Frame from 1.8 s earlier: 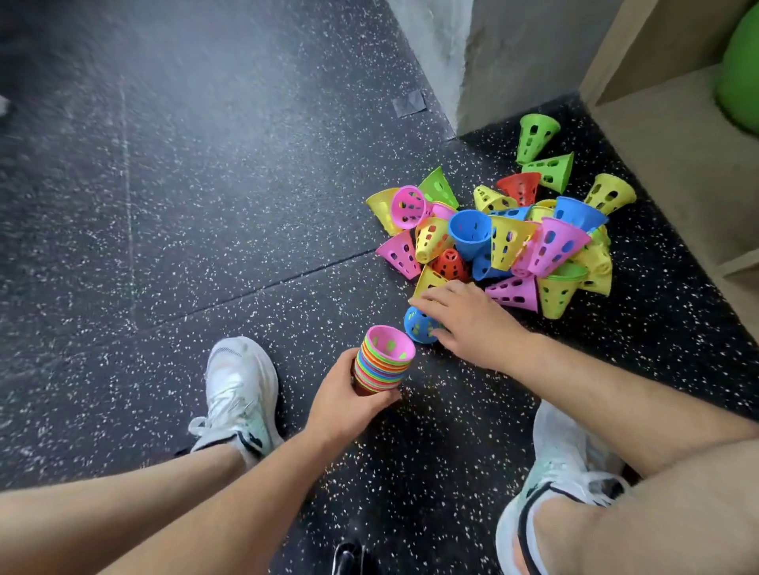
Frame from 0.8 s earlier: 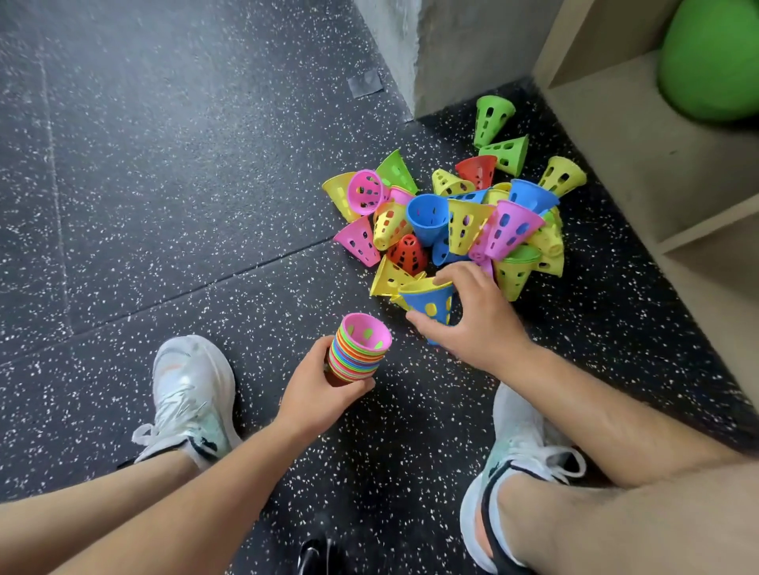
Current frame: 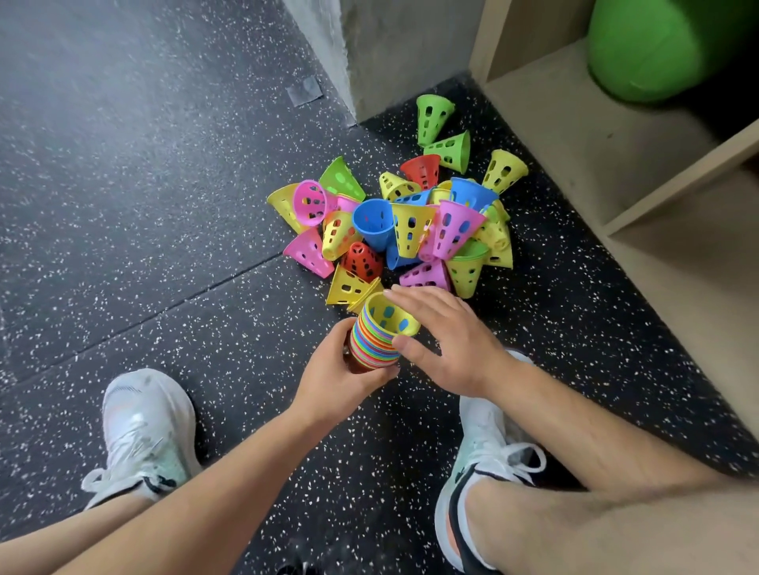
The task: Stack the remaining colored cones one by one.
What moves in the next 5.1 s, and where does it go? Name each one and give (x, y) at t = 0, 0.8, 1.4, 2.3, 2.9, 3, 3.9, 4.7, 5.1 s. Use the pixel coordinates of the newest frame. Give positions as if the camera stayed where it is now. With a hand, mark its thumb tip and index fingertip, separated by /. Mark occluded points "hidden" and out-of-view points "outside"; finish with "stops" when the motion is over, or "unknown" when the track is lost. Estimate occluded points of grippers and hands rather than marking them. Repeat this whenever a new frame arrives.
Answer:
stack of multicolored cones: (377, 337) (421, 258) (406, 282) (392, 291) (377, 296) (374, 298) (368, 287) (342, 323) (320, 354)
blue cone with yellow cone inside: (389, 317) (434, 236) hidden hidden hidden hidden hidden hidden hidden
blue cone: (471, 196) (469, 192) (430, 238) (402, 270) hidden hidden hidden hidden hidden
light pink cone: (454, 228) (454, 228) (454, 228) (446, 218) (387, 274) (384, 278) (375, 267) hidden hidden
yellow cone: (412, 228) (412, 228) (412, 228) (412, 228) (412, 228) (412, 228) (396, 235) (350, 300) (331, 333)
yellow cone: (368, 296) (368, 296) (368, 296) (368, 296) (368, 296) (368, 296) (368, 296) (368, 296) (365, 321)
left hand: (398, 367)/(372, 323) (436, 299)/(416, 255) (426, 316)/(401, 269) (409, 331)/(386, 290) (396, 335)/(371, 296) (389, 339)/(367, 299) (385, 324)/(357, 282) (361, 369)/(337, 328) (337, 397)/(313, 357)
right hand: (396, 335)/(388, 290) (481, 194)/(478, 190) (461, 241)/(450, 228) (468, 208)/(463, 203) (411, 278)/(399, 263) (414, 261)/(403, 245) (418, 231)/(415, 218) (390, 317)/(379, 283) (372, 341)/(368, 300)

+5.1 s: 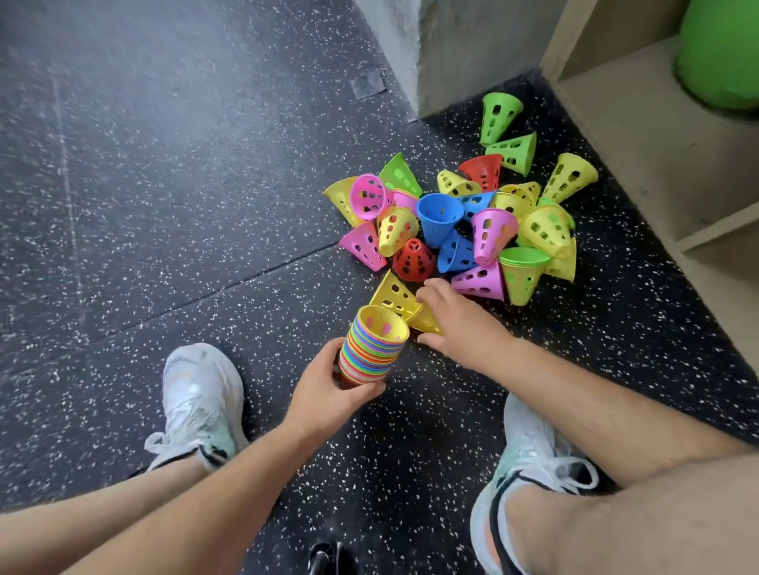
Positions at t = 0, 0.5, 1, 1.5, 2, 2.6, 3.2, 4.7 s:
stack of multicolored cones: (371, 346) (393, 342) (398, 339) (383, 326) (329, 333) (359, 315) (369, 289) (326, 262)
yellow cone: (382, 326) (407, 322) (410, 318) hidden hidden hidden hidden hidden
yellow cone: (425, 318) (471, 300) (440, 292) (391, 302) (335, 309) (366, 292) hidden hidden
yellow cone: (393, 295) (393, 295) (393, 295) (393, 295) (393, 295) (412, 251) (378, 267) (328, 247)
yellow cone: (340, 197) (340, 197) (340, 197) (340, 197) (340, 197) (340, 197) (340, 197) (320, 210)
left hand: (386, 390)/(364, 348) (405, 386)/(386, 343) (411, 383)/(390, 340) (404, 368)/(378, 331) (347, 375)/(322, 341) (373, 354)/(351, 321) (385, 325)/(360, 293) (349, 296)/(318, 270)
right hand: (421, 338)/(420, 298) (463, 315)/(466, 281) (441, 298)/(446, 281) (400, 329)/(402, 291) (393, 296)/(372, 272) (432, 259)/(432, 256) (406, 268)/(393, 261) (342, 201)/(338, 200)

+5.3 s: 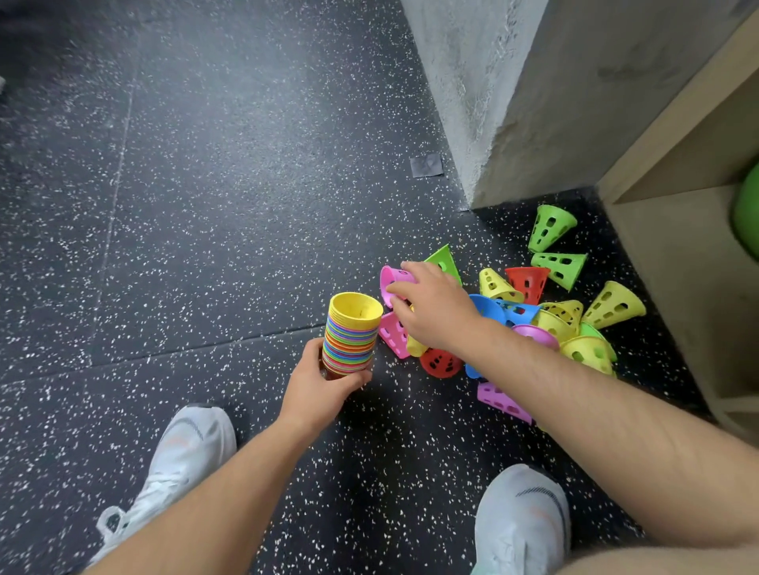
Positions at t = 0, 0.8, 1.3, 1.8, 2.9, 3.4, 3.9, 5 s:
stack of multicolored cones: (350, 337) (353, 340) (350, 343) (320, 352) (375, 314) (380, 316) (372, 315) (358, 347)
bright pink cone: (395, 285) (404, 250) (357, 312) (322, 321) hidden hidden hidden hidden
bright pink cone: (394, 334) (394, 334) (394, 334) (368, 349) (386, 286) (392, 290) (380, 288) hidden
green cone: (444, 263) (444, 263) (444, 263) (444, 263) (444, 263) (435, 266) (446, 257) (369, 317)
left hand: (369, 378)/(342, 345) (367, 385)/(343, 350) (364, 386)/(341, 351) (340, 396)/(315, 369) (387, 362)/(365, 328) (387, 366)/(368, 329) (383, 364)/(362, 328) (375, 395)/(348, 362)
right hand: (396, 297)/(390, 287) (395, 276)/(417, 242) (360, 327)/(364, 295) (369, 336)/(359, 324) (409, 296)/(402, 276) (453, 272)/(432, 248) (457, 263)/(452, 258) (418, 326)/(411, 304)

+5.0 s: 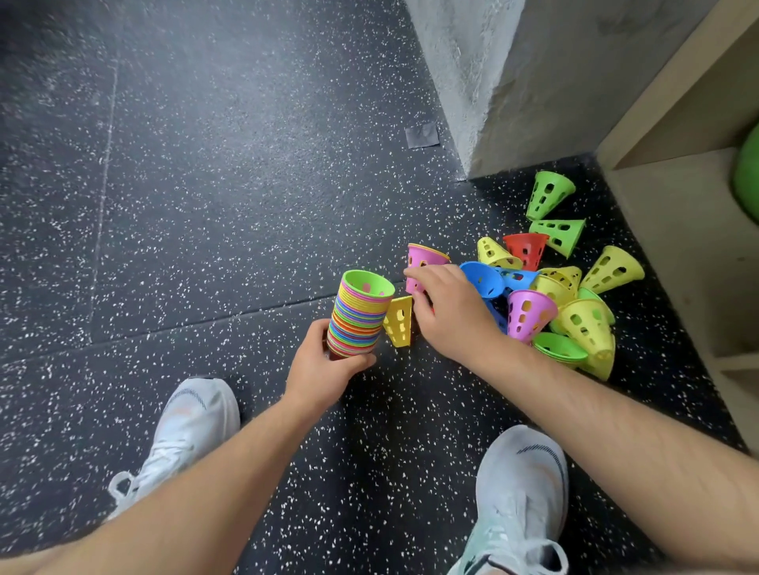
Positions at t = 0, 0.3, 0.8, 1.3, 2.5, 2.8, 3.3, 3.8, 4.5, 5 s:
stack of multicolored cones: (357, 315) (339, 327) (346, 329) (356, 306) (334, 317) (366, 302) (406, 315) stops
green cone: (368, 286) (346, 296) (356, 299) hidden hidden hidden hidden hidden hidden hidden
yellow cone: (398, 321) (382, 328) (387, 265) (365, 275) (343, 287) (376, 275) hidden hidden hidden hidden
pink cone with yellow cone inside: (422, 263) (422, 263) (422, 263) (422, 263) (373, 256) (400, 232) (428, 289) (418, 301) stops
blue cone: (480, 282) (480, 282) (480, 282) (480, 282) (480, 282) (480, 282) (480, 282) (480, 282) (478, 277) (440, 271)
left hand: (375, 362)/(347, 330) (356, 375)/(330, 345) (361, 377)/(333, 346) (372, 350)/(345, 319) (347, 364)/(325, 336) (375, 350)/(354, 318) (409, 365)/(391, 325) (410, 371)/(395, 322) (404, 369)/(393, 322) (405, 367)/(391, 322)
right hand: (417, 292)/(409, 271) (390, 316)/(379, 294) (411, 267)/(407, 264) (380, 296)/(375, 284) (391, 249)/(384, 245) (427, 236)/(420, 229) (435, 328)/(433, 295) (459, 315)/(452, 294) (498, 281)/(494, 281) (472, 286)/(467, 277)

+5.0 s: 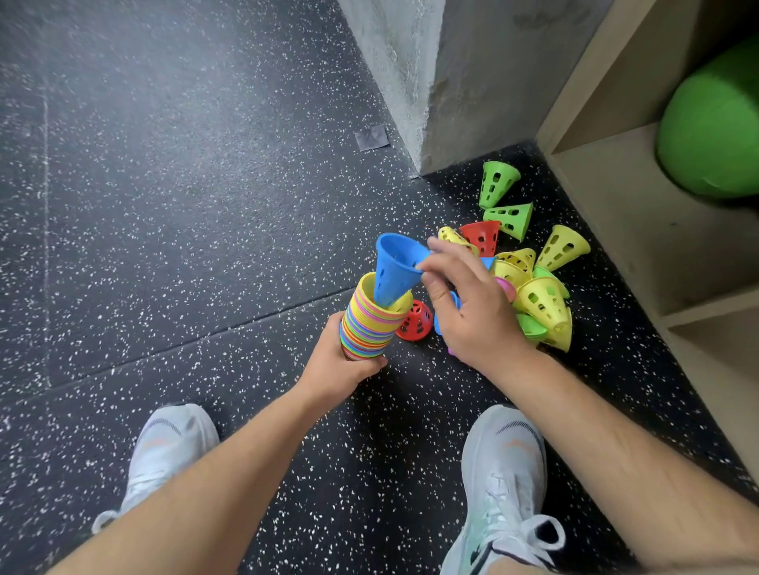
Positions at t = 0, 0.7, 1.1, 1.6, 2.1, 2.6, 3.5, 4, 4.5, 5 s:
stack of multicolored cones: (372, 319) (356, 330) (361, 329) (362, 327) (370, 324) (394, 302) (400, 293) (407, 301) (410, 308) (405, 334)
blue cone: (397, 267) (368, 304) (374, 305) (375, 301) (383, 300) hidden hidden hidden hidden hidden
red cone: (414, 320) (408, 319) (404, 322) (422, 256) (411, 257) (409, 280) (417, 274) (422, 284) hidden hidden
yellow cone: (455, 241) (455, 241) (455, 241) (455, 241) (455, 241) (455, 241) (450, 221) (464, 246) (433, 290) (430, 314)
light pink cone: (504, 290) (504, 290) (504, 290) (504, 290) (504, 290) (504, 290) (504, 290) (504, 290) (504, 290) (482, 298)
left hand: (379, 364)/(361, 323) (369, 377)/(346, 337) (366, 380)/(349, 340) (370, 378)/(352, 339) (377, 374)/(360, 332) (399, 351)/(383, 310) (400, 341)/(389, 299) (406, 348)/(395, 303) (400, 358)/(392, 311) (400, 385)/(387, 336)
right hand: (429, 278)/(423, 269) (406, 326)/(397, 285) (409, 322)/(403, 302) (406, 267)/(434, 241) (399, 270)/(428, 250) (438, 255)/(435, 241) (443, 247)/(463, 227) (471, 251)/(483, 218) (470, 282)/(470, 251) (468, 314)/(490, 261)

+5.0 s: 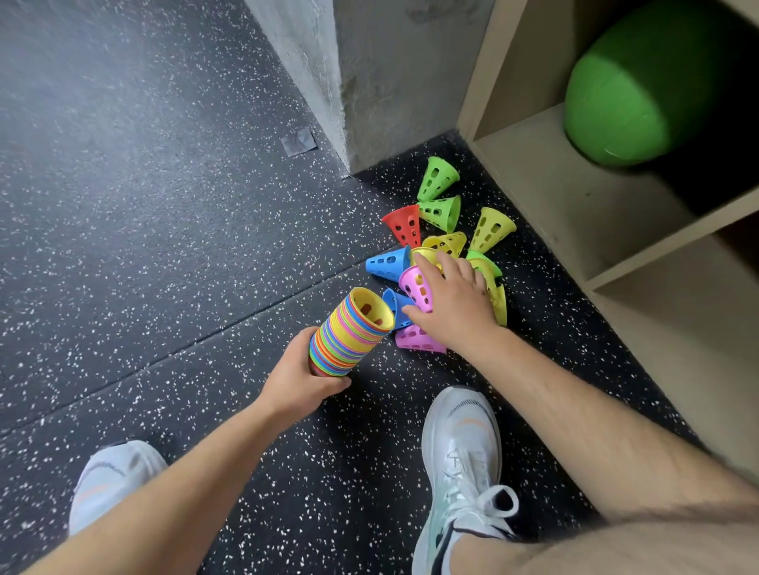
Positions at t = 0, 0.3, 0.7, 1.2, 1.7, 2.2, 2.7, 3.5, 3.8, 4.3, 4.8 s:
stack of multicolored cones: (349, 333) (356, 323) (360, 321) (354, 321) (364, 337) (351, 347) (351, 342) (380, 342) (379, 343) (371, 342) (382, 340)
yellow cone: (370, 309) (377, 300) (381, 299) hidden hidden hidden hidden hidden hidden hidden hidden
light pink cone: (416, 287) (417, 285) (417, 259) (375, 295) (391, 318) (376, 326) hidden hidden hidden hidden hidden
light pink cone: (419, 339) (419, 339) (419, 339) (419, 339) (419, 339) (409, 322) (378, 303) (397, 316) (397, 317) (379, 312) hidden
yellow cone with green cone inside: (451, 311) (451, 311) (451, 311) (451, 311) (451, 311) (451, 311) (448, 314) (443, 318) (438, 316) (404, 297) (405, 313)
left hand: (349, 384)/(332, 338) (355, 375)/(338, 330) (361, 373)/(342, 329) (357, 372)/(337, 327) (357, 389)/(345, 339) (346, 399)/(333, 351) (349, 393)/(333, 347) (382, 399)/(364, 349) stops
right hand: (406, 305)/(420, 251) (417, 303)/(418, 253) (409, 270)/(419, 218) (385, 321)/(384, 280) (440, 322)/(447, 323) (429, 322)/(430, 327) (401, 312)/(396, 303) (442, 336)/(437, 328) (444, 312)/(439, 299) (424, 295)/(418, 281) (451, 299)/(449, 277)

